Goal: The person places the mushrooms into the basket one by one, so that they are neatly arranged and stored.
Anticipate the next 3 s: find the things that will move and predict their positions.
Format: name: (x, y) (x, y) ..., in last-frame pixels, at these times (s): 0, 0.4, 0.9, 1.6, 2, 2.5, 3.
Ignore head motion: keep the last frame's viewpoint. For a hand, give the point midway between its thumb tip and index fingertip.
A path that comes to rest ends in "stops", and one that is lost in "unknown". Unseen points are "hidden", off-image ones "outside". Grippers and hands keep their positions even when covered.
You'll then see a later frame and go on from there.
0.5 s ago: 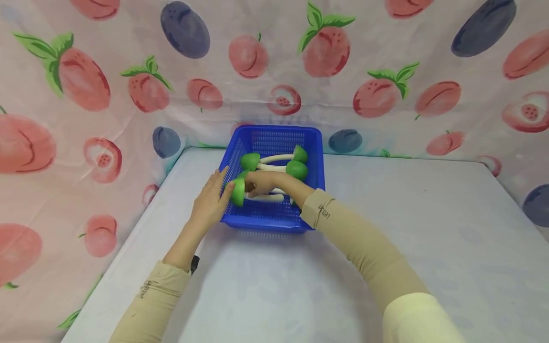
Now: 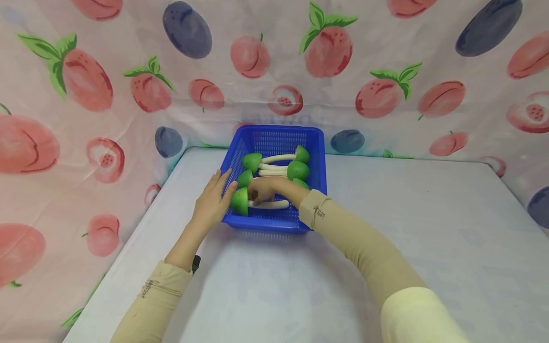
right hand: (253, 203) (254, 205) (259, 194) (255, 200) (261, 195) (287, 190) unknown

